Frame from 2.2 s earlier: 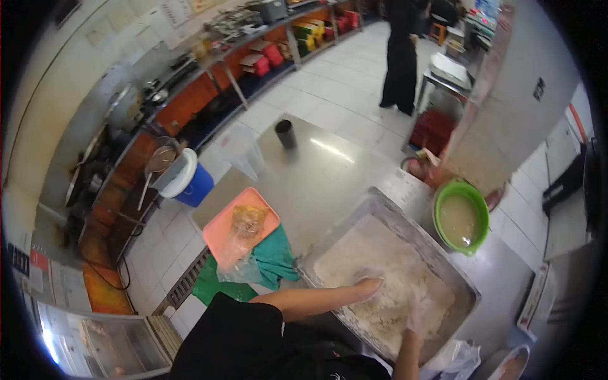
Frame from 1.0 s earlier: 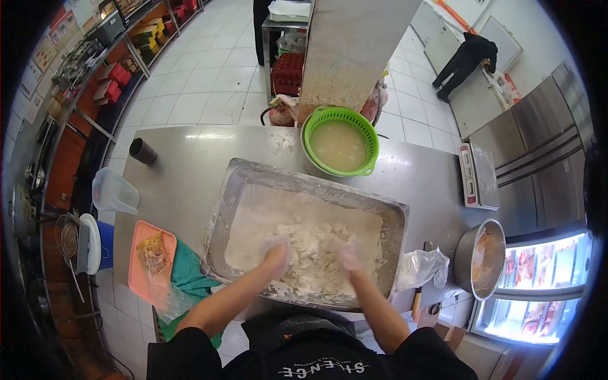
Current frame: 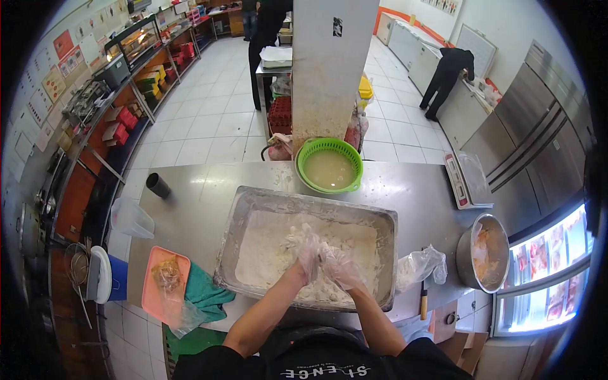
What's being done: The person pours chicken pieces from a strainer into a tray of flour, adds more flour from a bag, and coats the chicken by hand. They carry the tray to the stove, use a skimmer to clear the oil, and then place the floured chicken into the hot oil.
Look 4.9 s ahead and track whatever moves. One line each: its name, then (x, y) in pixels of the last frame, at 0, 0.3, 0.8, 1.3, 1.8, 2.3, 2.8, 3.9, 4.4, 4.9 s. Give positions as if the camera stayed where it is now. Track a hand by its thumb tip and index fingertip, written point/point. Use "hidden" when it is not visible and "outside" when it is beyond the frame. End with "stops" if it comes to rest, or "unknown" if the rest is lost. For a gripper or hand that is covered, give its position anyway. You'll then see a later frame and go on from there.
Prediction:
flour-coated chicken pieces: (318, 253) (326, 261) (311, 264) (311, 264) (313, 254) (317, 259) (326, 254) (317, 249) (321, 248) (316, 253)
left hand: (313, 231)/(328, 239) (316, 238)/(329, 242) (317, 275)/(324, 261) (343, 291)/(342, 297) (291, 231)/(271, 231) (310, 257)/(309, 250) (306, 255)/(307, 241) (295, 233)/(290, 242) (306, 233)/(316, 240) (311, 223)/(307, 226)
right hand: (322, 254)/(320, 256) (320, 262)/(319, 263) (397, 245)/(358, 232) (373, 238)/(348, 229) (327, 235)/(348, 233) (329, 242)/(333, 239) (334, 243)/(331, 243) (341, 240)/(345, 235) (335, 234)/(326, 234) (326, 222)/(335, 221)

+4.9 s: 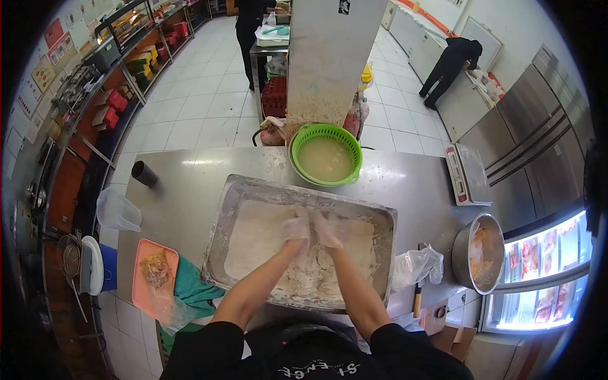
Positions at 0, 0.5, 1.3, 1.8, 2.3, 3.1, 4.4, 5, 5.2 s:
flour-coated chicken pieces: (310, 249) (307, 265) (306, 248) (315, 247) (319, 248) (336, 260) (312, 255) (305, 253) (307, 252)
left hand: (304, 216)/(300, 218) (290, 255)/(294, 255) (313, 267)/(321, 265) (279, 224)/(273, 227) (310, 237)/(314, 230) (321, 244)/(323, 241) (270, 271)/(266, 270) (270, 277)/(266, 274) (271, 276)/(266, 276)
right hand: (321, 215)/(330, 214) (327, 244)/(330, 246) (311, 262)/(309, 260) (337, 225)/(350, 223) (327, 228)/(321, 231) (341, 248)/(333, 246) (342, 246)/(343, 237) (315, 234)/(312, 222) (326, 240)/(327, 223)

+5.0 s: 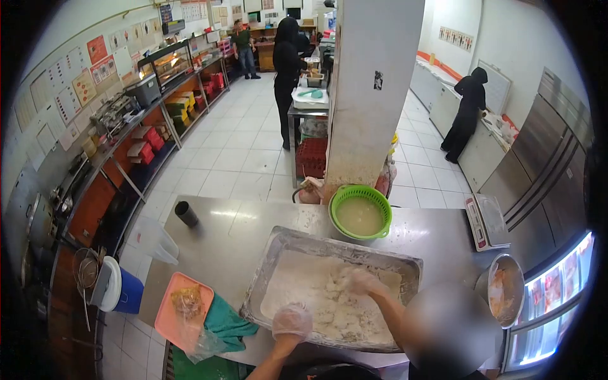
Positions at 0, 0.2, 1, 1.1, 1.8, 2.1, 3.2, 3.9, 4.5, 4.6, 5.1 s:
flour-coated chicken pieces: (337, 299) (341, 297) (350, 298) (350, 298) (332, 300) (323, 294) (288, 276) stops
right hand: (347, 283)/(345, 273) (359, 287)/(360, 272) (372, 293)/(371, 290) (373, 296)/(372, 294) (331, 282)/(325, 273) (327, 273)/(333, 260) (355, 304)/(359, 296) (373, 295)/(377, 271) (378, 292)/(375, 288) (380, 290)/(380, 287) (374, 298)/(373, 285)

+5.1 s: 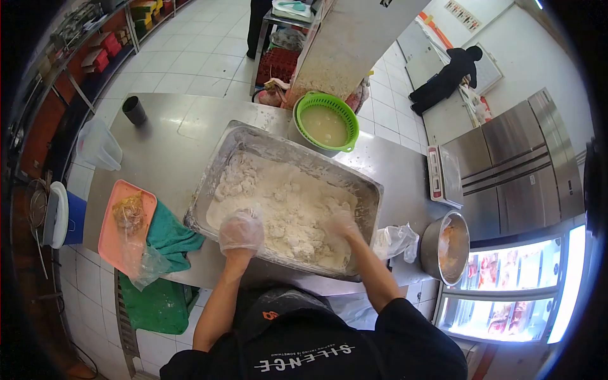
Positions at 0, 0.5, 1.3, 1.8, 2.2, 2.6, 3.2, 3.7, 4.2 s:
right hand: (329, 217)/(328, 203) (342, 210)/(341, 207) (297, 200)/(295, 184) (304, 212)/(305, 208) (328, 200)/(328, 198) (320, 198)/(321, 189) (317, 191)/(317, 180) (295, 197)/(296, 192) (285, 236)/(283, 231)

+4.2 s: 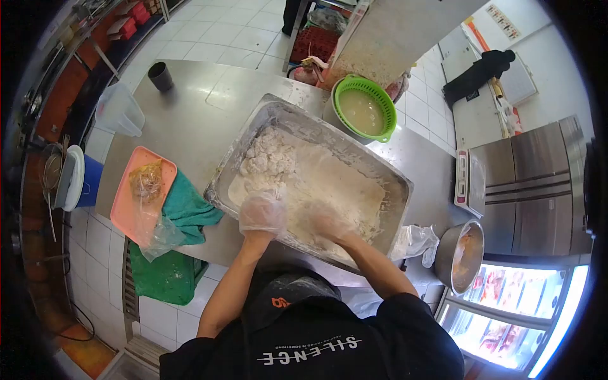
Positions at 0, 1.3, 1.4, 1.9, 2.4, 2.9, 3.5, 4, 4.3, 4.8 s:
right hand: (307, 221)/(306, 216) (366, 218)/(364, 205) (369, 217)/(365, 204) (350, 183)/(352, 177) (345, 233)/(346, 224) (357, 213)/(354, 203) (322, 242)/(322, 233) (358, 224)/(350, 213) (373, 204)/(374, 191) (354, 214)/(355, 204)

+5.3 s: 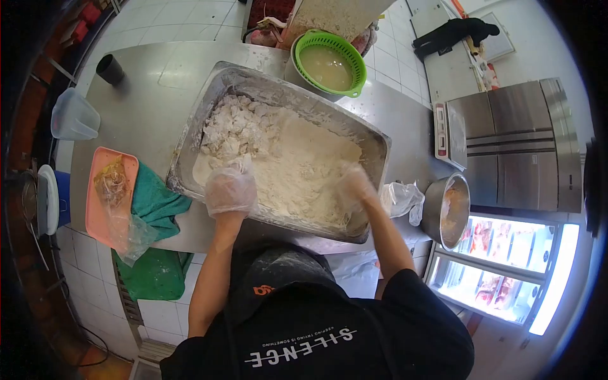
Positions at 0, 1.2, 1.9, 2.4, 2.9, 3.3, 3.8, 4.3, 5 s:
left hand: (249, 179)/(242, 179) (245, 175)/(240, 175) (246, 173)/(240, 174) (248, 177)/(242, 175) (248, 175)/(242, 178) (249, 176)/(241, 174) (240, 173)/(230, 168) (238, 165)/(231, 167) (240, 166)/(231, 165)
right hand: (344, 175)/(343, 172) (307, 170)/(306, 162) (306, 192)/(306, 188) (297, 194)/(297, 192) (305, 204)/(308, 201) (322, 194)/(328, 182) (324, 203)/(328, 194) (335, 186)/(335, 180) (325, 172)/(323, 171)

